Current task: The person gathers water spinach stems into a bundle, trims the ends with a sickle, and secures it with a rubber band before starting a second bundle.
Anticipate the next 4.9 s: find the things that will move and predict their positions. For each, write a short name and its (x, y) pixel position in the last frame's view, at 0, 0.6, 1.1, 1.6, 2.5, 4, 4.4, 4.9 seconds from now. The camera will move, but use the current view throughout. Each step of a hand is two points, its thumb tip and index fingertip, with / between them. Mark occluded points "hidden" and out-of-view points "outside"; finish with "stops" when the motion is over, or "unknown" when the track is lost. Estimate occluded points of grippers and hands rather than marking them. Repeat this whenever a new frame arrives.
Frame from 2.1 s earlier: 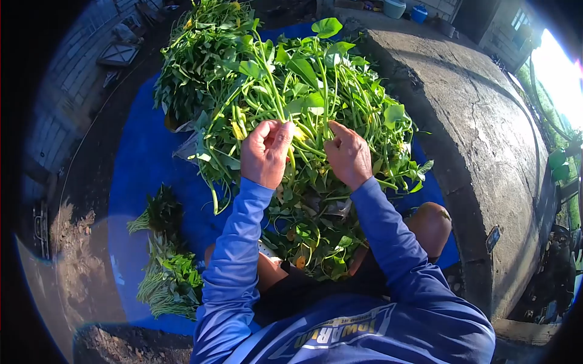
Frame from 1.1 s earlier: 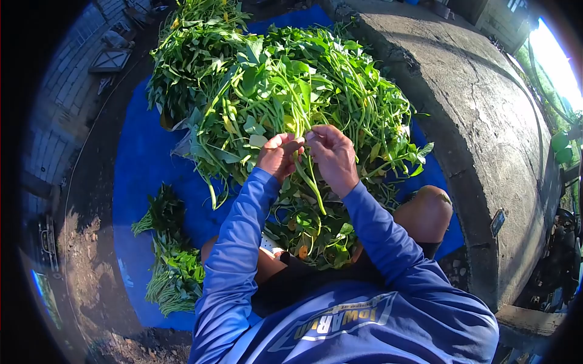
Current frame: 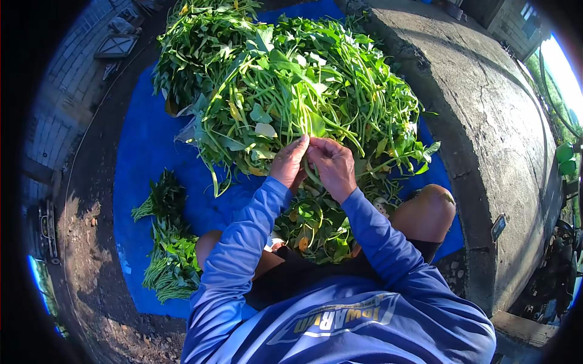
bundle of water spinach stems: (300, 120) (238, 104) (211, 103) (213, 99) (218, 106) (180, 113) stops
water spinach stem: hidden hidden (290, 82) (306, 48) (243, 128) hidden hidden hidden
left hand: (301, 137)/(314, 144) (242, 118)/(253, 125) (210, 112)/(221, 125) (219, 112)/(227, 123) (229, 111)/(238, 121) (174, 115)/(188, 127) (184, 113)/(196, 127) (184, 112)/(197, 125)
right hand: (310, 149)/(309, 145) (279, 128)/(276, 120) (289, 88)/(292, 86) (309, 75)/(313, 64) (252, 124)/(249, 114) (311, 140)/(309, 140) (275, 175)/(272, 162) (274, 182)/(270, 179)

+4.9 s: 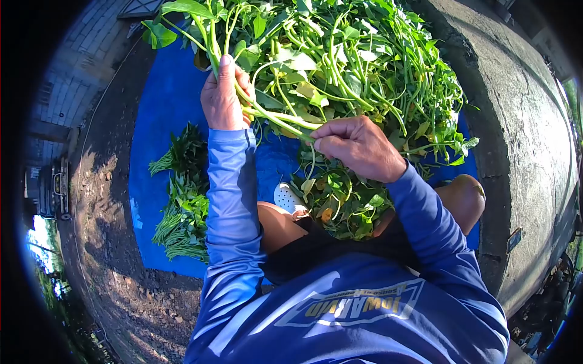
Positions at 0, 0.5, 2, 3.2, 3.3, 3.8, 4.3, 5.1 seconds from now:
bundle of water spinach stems: (220, 59) (220, 65) (237, 50) (258, 61) (260, 63) (267, 65) (246, 59) (240, 55)
left hand: (223, 57)/(237, 73) (223, 59)/(234, 75) (250, 58)/(254, 75) (260, 60)/(274, 81) (261, 62)/(273, 80) (274, 63)/(282, 83) (250, 59)/(259, 79) (247, 59)/(255, 72)
right hand: (321, 148)/(316, 143) (333, 184)/(336, 175) (379, 75)/(378, 54) (356, 133)/(348, 125) (354, 129)/(344, 123) (356, 142)/(332, 134) (350, 143)/(344, 147) (399, 58)/(391, 53)

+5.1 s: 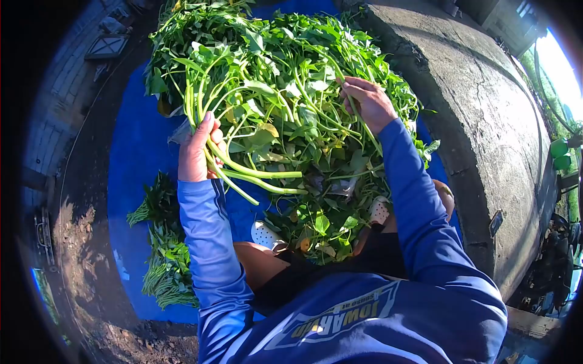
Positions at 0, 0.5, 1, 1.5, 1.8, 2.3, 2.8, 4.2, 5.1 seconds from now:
bundle of water spinach stems: (199, 111) (215, 113) (221, 121) (200, 105) (202, 104) (233, 106) (263, 130) (277, 124) (268, 125)
water spinach stem: (344, 86) (303, 90) hidden hidden hidden hidden hidden hidden hidden
water spinach stem: hidden hidden hidden (300, 69) (309, 64) (281, 94) hidden hidden hidden
left hand: (206, 114)/(214, 125) (232, 122)/(235, 124) (240, 125)/(246, 133) (217, 113)/(221, 125) (219, 113)/(223, 119) (253, 126)/(259, 122) (277, 154)/(278, 147) (298, 137)/(286, 131) (275, 129)/(280, 138)
right hand: (347, 86)/(340, 82) (318, 141)/(316, 122) (302, 123)/(297, 115) (297, 76)/(298, 75) (303, 50)/(302, 52) (278, 79)/(280, 81) (311, 82)/(307, 73) (274, 103)/(277, 101) (317, 179)/(318, 178)

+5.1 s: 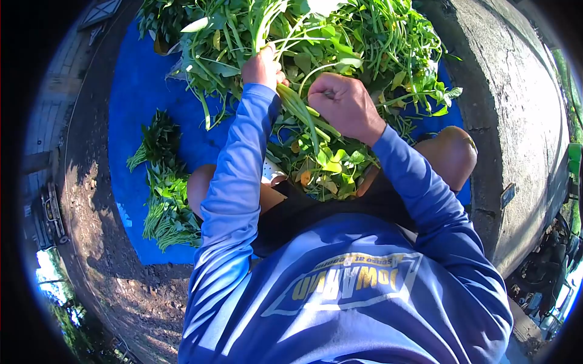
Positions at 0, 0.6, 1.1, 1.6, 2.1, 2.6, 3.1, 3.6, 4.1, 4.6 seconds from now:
bundle of water spinach stems: (261, 41) (256, 39) (247, 33) (202, 18) (146, 43) (101, 93) (98, 111) (98, 110) (105, 96) (155, 62)
loose clump of water spinach: hidden hidden hidden hidden (255, 11) (255, 11) (246, 5) outside outside (298, 23)
left hand: (270, 45)/(275, 55) (268, 45)/(269, 52) (254, 40)/(253, 60) (200, 21)/(202, 44) (145, 49)/(156, 66) (106, 95)/(119, 107) (101, 113)/(114, 119) (102, 109)/(114, 119) (107, 100)/(120, 111) (157, 69)/(170, 88)
right hand: (315, 97)/(318, 97) (314, 136)/(317, 119) (322, 128)/(321, 117) (336, 161)/(330, 148) (269, 3)/outside (205, 28)/outside (232, 19)/outside outside outside (319, 11)/(328, 27)

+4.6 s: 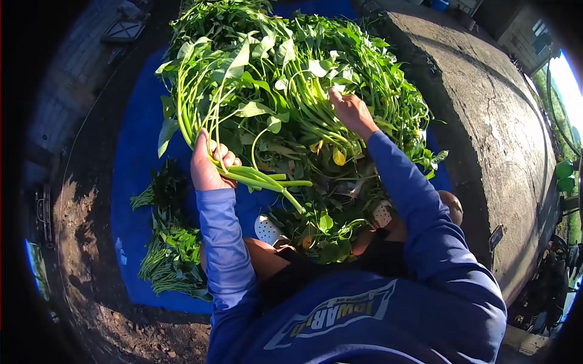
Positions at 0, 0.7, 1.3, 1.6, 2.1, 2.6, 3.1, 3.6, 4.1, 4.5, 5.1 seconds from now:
bundle of water spinach stems: (198, 123) (237, 122) (250, 127) (251, 125) (246, 128) (241, 127) (231, 123) (223, 120) (230, 114) (229, 113) (249, 122)
water spinach stem: hidden (368, 53) (284, 86) (267, 136) hidden hidden hidden hidden hidden hidden hidden
water spinach stem: hidden hidden hidden hidden hidden hidden hidden hidden (327, 100) (381, 41) (270, 139)
left hand: (198, 129)/(210, 151) (248, 132)/(256, 143) (265, 136)/(269, 138) (257, 139)/(271, 139) (258, 133)/(260, 141) (250, 124)/(257, 148) (238, 117)/(246, 143) (227, 119)/(235, 149) (234, 120)/(242, 150) (235, 120)/(244, 149) (256, 128)/(274, 146)
right hand: (330, 94)/(336, 108) (367, 39)/(359, 33) (292, 113)/(294, 95) (276, 158)/(271, 144) (330, 134)/(331, 129) (334, 185)/(327, 192) (341, 244)/(346, 238) (320, 233)/(317, 228) (329, 104)/(331, 103) (392, 50)/(383, 46) (294, 154)/(290, 143)

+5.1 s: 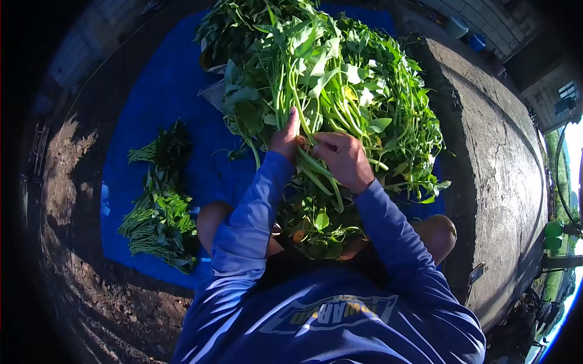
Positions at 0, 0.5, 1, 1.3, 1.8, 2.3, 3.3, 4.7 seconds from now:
water spinach stem: hidden hidden hidden (359, 84) (393, 32) (397, 75) (419, 79) (314, 131)
left hand: (290, 109)/(300, 132) (294, 117)/(293, 134) (287, 110)/(289, 131) (289, 109)/(290, 130) (289, 111)/(290, 127) (290, 104)/(290, 118) (295, 111)/(294, 121) (306, 119)/(304, 130)
right hand: (323, 144)/(321, 133) (305, 159)/(302, 147) (352, 106)/(358, 96) (362, 91)/(361, 99) (411, 75)/(405, 69) (406, 97)/(406, 90) (425, 93)/(427, 84) (308, 145)/(306, 140)

